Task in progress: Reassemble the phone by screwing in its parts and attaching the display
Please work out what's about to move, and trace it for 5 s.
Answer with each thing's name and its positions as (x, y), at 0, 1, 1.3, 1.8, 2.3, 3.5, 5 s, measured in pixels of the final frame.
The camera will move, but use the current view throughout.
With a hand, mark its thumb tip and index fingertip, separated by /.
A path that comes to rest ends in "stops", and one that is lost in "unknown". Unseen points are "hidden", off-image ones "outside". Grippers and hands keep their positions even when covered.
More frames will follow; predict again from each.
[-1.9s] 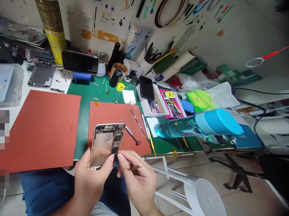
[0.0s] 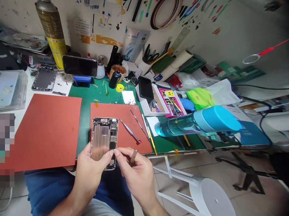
metal tweezers: (133, 158) (131, 153) (131, 152) (127, 144) (118, 140) (131, 111) (127, 116)
left hand: (112, 149)/(106, 144) (112, 150)/(107, 141) (112, 149)/(107, 141) (107, 153)/(103, 144) (81, 166)/(78, 172) (80, 148)/(79, 152) unknown
right hand: (116, 150)/(113, 155) (113, 148)/(112, 155) (113, 148)/(112, 155) (113, 143)/(113, 153) (111, 139)/(118, 150) (137, 123)/(126, 124) (133, 132)/(134, 131)

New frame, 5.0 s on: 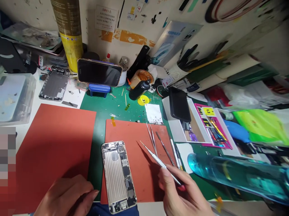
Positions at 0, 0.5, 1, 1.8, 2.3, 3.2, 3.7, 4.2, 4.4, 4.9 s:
silver screwdriver with red cap: (160, 163) (169, 171) (145, 149) (125, 181) (124, 190) (127, 192) (144, 182) (134, 152) (135, 152) (131, 152)
right hand: (163, 169)/(165, 169) (166, 172)/(173, 175) (144, 148)/(154, 144) (126, 179)/(134, 172) (124, 190)/(133, 182) (122, 194)/(135, 182) (137, 179)/(153, 173) (124, 152)/(132, 149) (123, 152)/(132, 147) (120, 151)/(126, 150)

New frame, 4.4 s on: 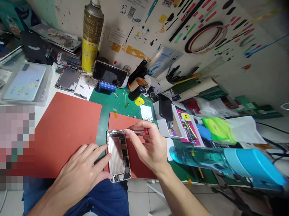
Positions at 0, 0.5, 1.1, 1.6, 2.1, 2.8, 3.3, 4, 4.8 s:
silver screwdriver with red cap: (135, 132) (132, 131) (123, 129) (121, 127) (121, 128) (121, 127) (122, 128) (178, 144) (150, 147)
left hand: (110, 173)/(111, 156) (110, 174)/(111, 156) (111, 173)/(110, 157) (111, 172)/(109, 158) (112, 172)/(110, 158) (112, 172)/(110, 156) (109, 172)/(110, 156) (100, 152)/(97, 146) (99, 155)/(97, 151)
right hand: (127, 131)/(134, 128) (125, 130)/(130, 128) (119, 129)/(120, 127) (120, 128)/(117, 126) (122, 128)/(118, 127) (122, 126)/(120, 130) (122, 125)/(121, 131) (164, 144)/(164, 143) (144, 145)/(140, 146)

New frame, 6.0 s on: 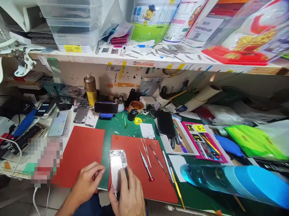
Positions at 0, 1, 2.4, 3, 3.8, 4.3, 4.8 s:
open phone housing: (119, 172) (126, 158) stops
black phone battery: hidden hidden (76, 157) (125, 202) (117, 193) (119, 194) (119, 198)
left hand: (104, 170)/(107, 172) (70, 150)/(70, 148) (77, 152)/(77, 154) (118, 190)/(124, 198) (116, 191)/(113, 199) (108, 185)/(114, 193) (120, 196)/(115, 191)

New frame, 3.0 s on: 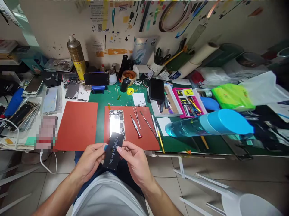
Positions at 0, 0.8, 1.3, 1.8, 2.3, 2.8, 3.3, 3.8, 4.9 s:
black phone battery: (114, 151) (109, 148) (109, 148) (110, 151) (115, 146) (126, 133) (120, 139) (116, 128) (115, 128)
left hand: (108, 144)/(114, 150) (107, 146)/(106, 153) (99, 142)/(105, 148) (110, 148)/(107, 147) (112, 160)/(109, 144) (109, 113)/(116, 111) (104, 120)/(113, 117) (103, 122)/(111, 120) (104, 123)/(111, 121)
right hand: (117, 147)/(115, 148) (111, 159)/(109, 158) (126, 160)/(119, 152) (124, 157)/(115, 151) (128, 152)/(122, 146) (130, 139)/(126, 145) (127, 144)/(124, 152) (122, 132)/(119, 140) (120, 131)/(121, 138)

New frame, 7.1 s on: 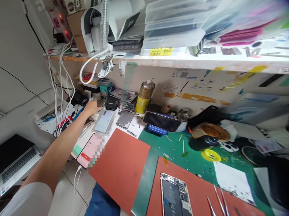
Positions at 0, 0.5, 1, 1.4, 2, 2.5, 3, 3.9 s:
open phone housing: (176, 197) (176, 197) (176, 197) (176, 197) (176, 197) (179, 203) stops
white-framed phone display: (100, 103) (100, 100) (96, 111) outside outside (171, 139) (178, 148) (185, 152)
left hand: (102, 106)/(99, 102) (101, 101)/(99, 98) (98, 115)/(90, 104) outside/(139, 173) outside (180, 149)/(177, 155) (187, 170)/(183, 164) (186, 181)/(183, 170)

